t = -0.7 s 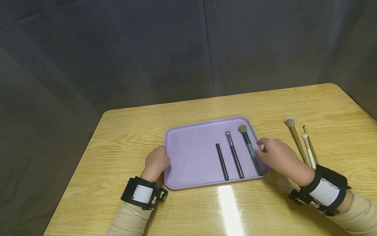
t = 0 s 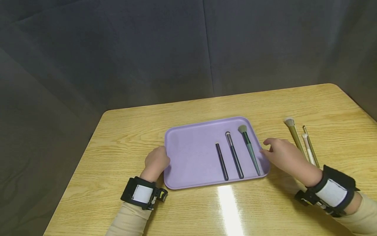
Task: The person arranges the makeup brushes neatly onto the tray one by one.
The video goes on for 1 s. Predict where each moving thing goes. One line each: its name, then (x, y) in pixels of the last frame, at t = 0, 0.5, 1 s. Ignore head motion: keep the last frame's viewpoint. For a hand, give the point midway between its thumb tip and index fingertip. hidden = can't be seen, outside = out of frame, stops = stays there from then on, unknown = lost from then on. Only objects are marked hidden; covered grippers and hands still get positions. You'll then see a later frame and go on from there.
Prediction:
right hand: (259, 146) (263, 146) (269, 145)

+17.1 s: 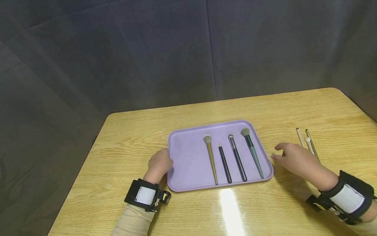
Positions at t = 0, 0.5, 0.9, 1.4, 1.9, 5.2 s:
right hand: (271, 151) (274, 151) (279, 151) (285, 151) (290, 151) unknown

